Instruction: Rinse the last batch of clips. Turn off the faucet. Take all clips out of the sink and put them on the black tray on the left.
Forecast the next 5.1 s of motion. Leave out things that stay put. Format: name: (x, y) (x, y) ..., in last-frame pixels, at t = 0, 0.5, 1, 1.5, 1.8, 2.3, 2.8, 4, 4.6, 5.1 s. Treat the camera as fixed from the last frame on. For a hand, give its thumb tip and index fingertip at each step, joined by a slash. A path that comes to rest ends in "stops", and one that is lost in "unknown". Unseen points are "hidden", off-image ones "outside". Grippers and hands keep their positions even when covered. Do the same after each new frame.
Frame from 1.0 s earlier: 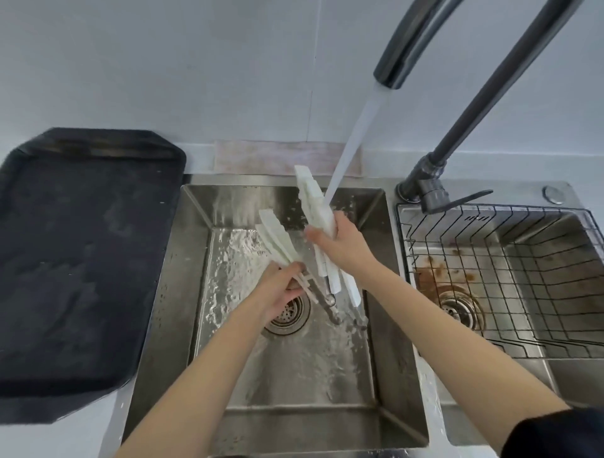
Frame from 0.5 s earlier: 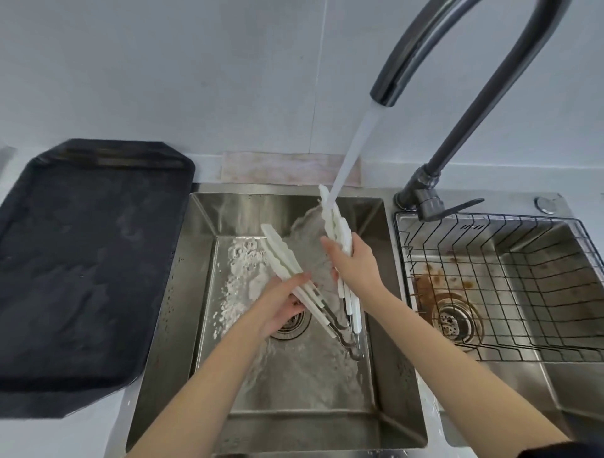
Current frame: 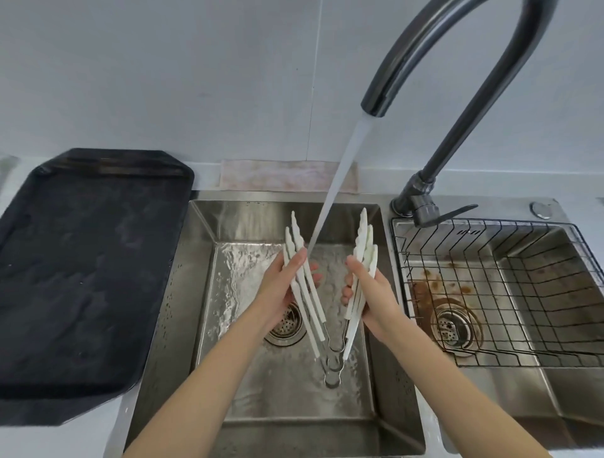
bunch of white tongs: (330, 288) (337, 282) (338, 271) (335, 268) (336, 271) (329, 270) (326, 271) (306, 286) (170, 255) (112, 241)
left hand: (305, 249)/(308, 246) (341, 214)/(336, 223) (319, 227)/(311, 220) (320, 252)/(320, 253) (321, 254)/(320, 255) (314, 253)/(314, 254) (310, 254)/(310, 254) (292, 292)/(291, 286) (150, 244)/(154, 239) (95, 235)/(100, 233)
right hand: (345, 257)/(345, 265) (345, 260)/(339, 267) (354, 249)/(359, 252) (356, 240)/(356, 240) (441, 226)/(458, 222) (459, 204)/(447, 204) (456, 194)/(452, 194) (320, 285)/(322, 282) (185, 238)/(195, 242) (124, 229)/(135, 233)

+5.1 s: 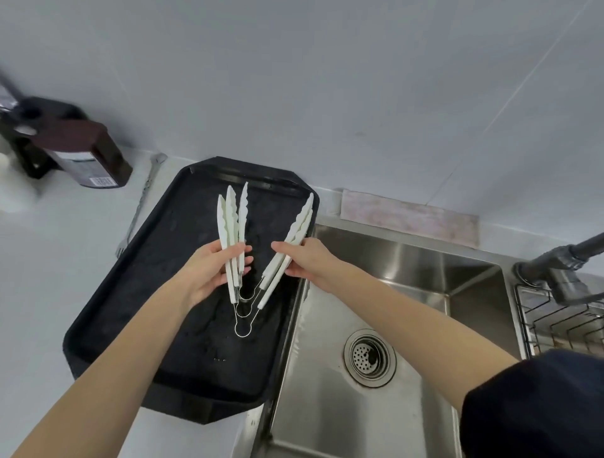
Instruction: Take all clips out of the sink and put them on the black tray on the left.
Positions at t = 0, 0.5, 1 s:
left hand: (244, 245)/(248, 244) (235, 245)/(233, 244) (239, 256)/(223, 229)
right hand: (270, 245)/(274, 249) (272, 250)/(283, 248) (265, 252)/(284, 220)

